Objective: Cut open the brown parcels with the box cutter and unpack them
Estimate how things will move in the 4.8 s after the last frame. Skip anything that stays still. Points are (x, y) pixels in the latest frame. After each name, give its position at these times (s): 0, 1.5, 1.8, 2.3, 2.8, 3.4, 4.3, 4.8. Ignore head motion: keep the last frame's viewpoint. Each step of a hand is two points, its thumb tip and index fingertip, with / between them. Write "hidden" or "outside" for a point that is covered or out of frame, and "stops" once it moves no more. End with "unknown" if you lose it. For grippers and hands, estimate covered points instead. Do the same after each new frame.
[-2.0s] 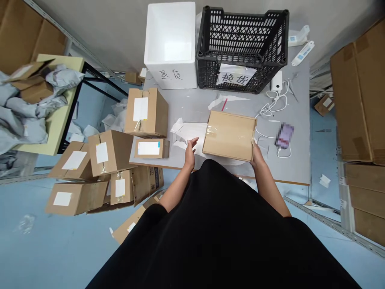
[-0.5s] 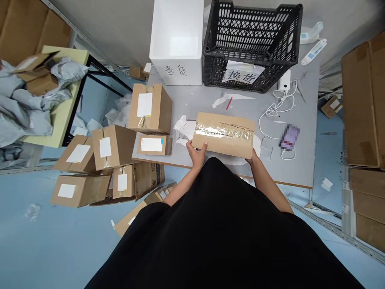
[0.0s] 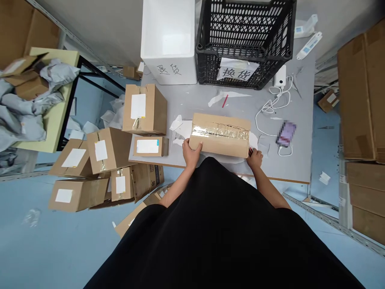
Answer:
red and black box cutter: (251, 153) (206, 129) (204, 129) (207, 131) (219, 132) (234, 134) (224, 132) (233, 136)
right hand: (248, 154)/(253, 150) (206, 133)/(196, 130) (206, 132)/(195, 130) (208, 135)/(198, 131) (220, 135)/(210, 131) (234, 137)/(223, 136) (223, 137)/(214, 133) (233, 139)/(223, 137)

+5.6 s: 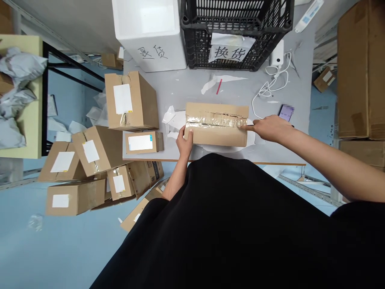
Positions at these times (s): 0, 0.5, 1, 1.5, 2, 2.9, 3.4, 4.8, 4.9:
red and black box cutter: (254, 125) (272, 128) (263, 147) (264, 147) (265, 148) (263, 146) (263, 147) (262, 139) (262, 138)
left hand: (191, 131)/(187, 125) (210, 133)/(206, 122) (234, 148)/(233, 128) (241, 145)/(237, 129) (240, 144)/(237, 129) (239, 144)/(235, 130) (240, 143)/(235, 129) (235, 125)/(244, 112) (234, 126)/(244, 110)
right hand: (253, 130)/(242, 123) (270, 133)/(263, 123) (258, 143)/(255, 130) (259, 144)/(254, 131) (260, 145)/(254, 131) (259, 143)/(253, 130) (258, 143)/(253, 130) (260, 136)/(257, 123) (260, 134)/(255, 122)

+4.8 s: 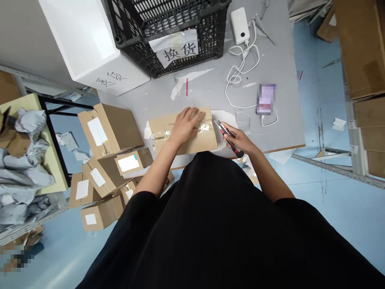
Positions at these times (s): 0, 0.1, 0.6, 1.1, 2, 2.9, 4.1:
brown cardboard parcel with clear tape: (182, 132) (183, 133) (184, 133) (184, 133) (183, 133) (183, 133) (172, 137)
red and black box cutter: (229, 139) (228, 137) (227, 139) (227, 140) (227, 140) (223, 149) (175, 113)
left hand: (198, 130)/(203, 114) (198, 131)/(204, 111) (201, 132)/(205, 114) (202, 133)/(206, 121) (202, 124)/(204, 112) (183, 136)/(175, 111) (183, 150)/(181, 152)
right hand: (224, 136)/(221, 122) (222, 135)/(220, 121) (220, 136)/(218, 123) (221, 138)/(218, 123) (221, 138)/(218, 123) (217, 142)/(222, 142) (172, 126)/(170, 116)

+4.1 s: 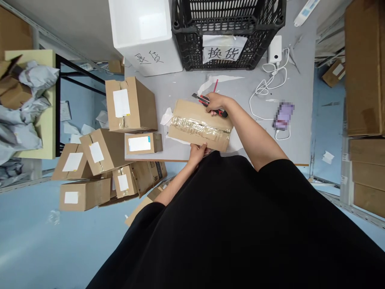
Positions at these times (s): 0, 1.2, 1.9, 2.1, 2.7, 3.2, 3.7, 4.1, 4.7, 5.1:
red and black box cutter: (210, 105) (243, 137) (246, 135) (246, 135) (246, 138) (246, 140) stops
left hand: (208, 141)/(203, 143) (226, 123)/(225, 108) (227, 130)/(225, 108) (228, 144)/(227, 119) (230, 145)/(226, 122) (226, 148)/(225, 121) (224, 149)/(224, 121) (208, 124)/(215, 113) (209, 126)/(220, 113) (214, 124)/(223, 113)
right hand: (203, 116)/(203, 106) (241, 128)/(239, 133) (242, 126)/(241, 131) (242, 127)/(240, 130) (240, 129)/(237, 122) (241, 133)/(237, 124) stops

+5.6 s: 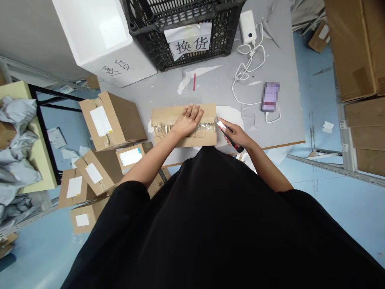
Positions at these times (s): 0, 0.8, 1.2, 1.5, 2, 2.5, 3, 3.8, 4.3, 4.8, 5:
red and black box cutter: (229, 136) (230, 136) (230, 139) (232, 141) (233, 141) (233, 141) (233, 139) (234, 138) (234, 138) (235, 139) (235, 141)
left hand: (196, 121)/(204, 110) (196, 120)/(205, 110) (197, 122)/(205, 112) (197, 122)/(205, 112) (194, 126)/(203, 115) (198, 134)/(202, 131) (207, 140)/(196, 129) (203, 133)/(199, 132) (206, 133)/(201, 132) stops
right hand: (222, 128)/(218, 119) (223, 130)/(218, 121) (222, 133)/(217, 123) (224, 135)/(218, 124) (224, 134)/(218, 125) (224, 135)/(218, 125) (225, 135)/(218, 125) (226, 134)/(217, 125) (225, 133)/(217, 125) (228, 136)/(219, 127) (228, 137)/(219, 129)

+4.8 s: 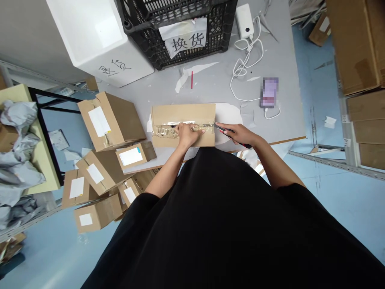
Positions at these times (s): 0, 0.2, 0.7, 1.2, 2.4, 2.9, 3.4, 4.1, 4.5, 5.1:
red and black box cutter: (232, 136) (233, 138) (234, 141) (233, 141) (230, 143) (238, 143) (226, 133) (226, 136) stops
left hand: (203, 131)/(200, 131) (202, 130)/(200, 131) (202, 131)/(200, 132) (202, 133)/(201, 133) (203, 134)/(202, 136) (204, 134)/(203, 135) (204, 133)/(203, 131) (206, 140)/(199, 136) (209, 138)/(203, 138) (206, 149)/(205, 146)
right hand: (226, 133)/(217, 125) (226, 134)/(217, 126) (226, 136)/(218, 128) (225, 137)/(217, 129) (223, 138)/(215, 129) (231, 136)/(231, 128) (226, 131)/(227, 130) (197, 126)/(190, 110) stops

